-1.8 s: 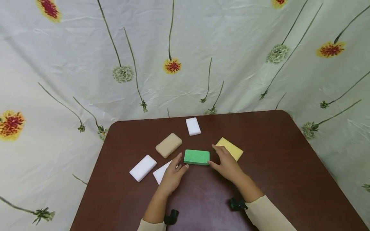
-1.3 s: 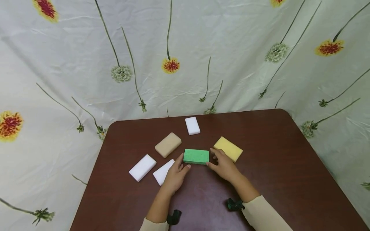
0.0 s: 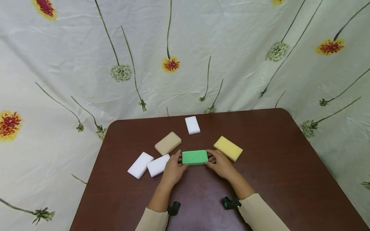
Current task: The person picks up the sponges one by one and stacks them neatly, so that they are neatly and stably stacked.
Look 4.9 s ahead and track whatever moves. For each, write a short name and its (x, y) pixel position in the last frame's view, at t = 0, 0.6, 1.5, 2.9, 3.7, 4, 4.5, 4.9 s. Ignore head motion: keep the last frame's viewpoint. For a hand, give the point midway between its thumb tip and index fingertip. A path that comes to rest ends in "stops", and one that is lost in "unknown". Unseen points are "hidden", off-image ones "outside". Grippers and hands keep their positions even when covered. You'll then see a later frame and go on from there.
right hand: (199, 156) (200, 157) (211, 148) (229, 146) (229, 152) stops

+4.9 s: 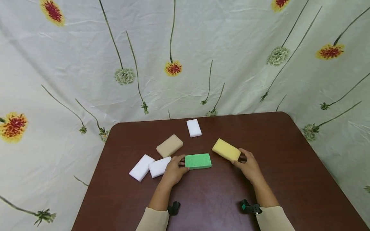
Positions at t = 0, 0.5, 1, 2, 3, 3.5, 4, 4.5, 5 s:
yellow sponge: (226, 150) (218, 152) (212, 154) (202, 159) (198, 159) stops
left hand: (180, 161) (180, 161) (180, 161) (180, 161) (180, 161) (181, 161) (180, 162) (178, 162) (171, 159)
right hand: (228, 154) (220, 154) (215, 155) (204, 158) (201, 157) stops

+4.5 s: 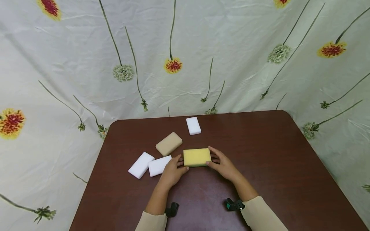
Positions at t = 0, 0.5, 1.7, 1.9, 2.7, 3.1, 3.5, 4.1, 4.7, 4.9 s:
white sponge: (160, 166) (160, 166) (160, 166) (160, 166) (162, 165) (162, 164) (161, 162) (161, 160) (171, 156) (174, 156)
left hand: (178, 160) (170, 157) (148, 160) (146, 162) (145, 167) (145, 167) (144, 165) (144, 163) (155, 158) (158, 158)

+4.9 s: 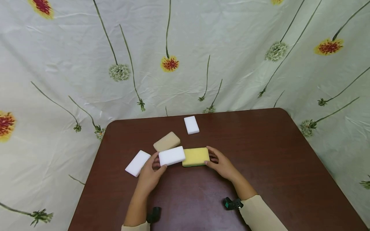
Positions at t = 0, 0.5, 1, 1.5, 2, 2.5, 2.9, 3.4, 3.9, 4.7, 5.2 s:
white sponge: (172, 156) (183, 154) (192, 154) (195, 154) stops
left hand: (156, 158) (166, 156) (175, 155) (179, 155) (180, 154) (179, 154) (179, 154) (177, 153) (163, 149) (139, 153) (127, 161)

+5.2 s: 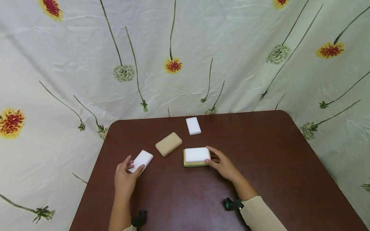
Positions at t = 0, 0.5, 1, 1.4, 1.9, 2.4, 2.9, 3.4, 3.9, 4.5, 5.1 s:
white sponge: (141, 162) (140, 163) (140, 163) (140, 163) (140, 163) (141, 160) (146, 156) (153, 152) (166, 150) (179, 151) (191, 153)
left hand: (130, 160) (125, 168) (127, 170) (127, 171) (127, 171) (127, 169) (131, 164) (138, 159) (151, 157) (162, 154) (173, 154)

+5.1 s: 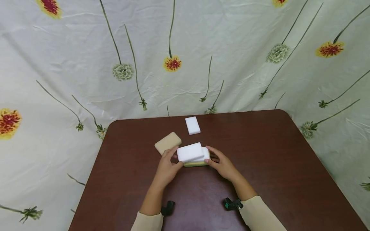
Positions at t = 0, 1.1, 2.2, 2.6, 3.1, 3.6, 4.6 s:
white sponge: (204, 155) (204, 155) (204, 155) (204, 155) (198, 160) stops
white sponge: (190, 152) (196, 152) stops
left hand: (173, 154) (179, 151) (178, 151) (179, 152) (180, 152) (180, 148) (175, 140)

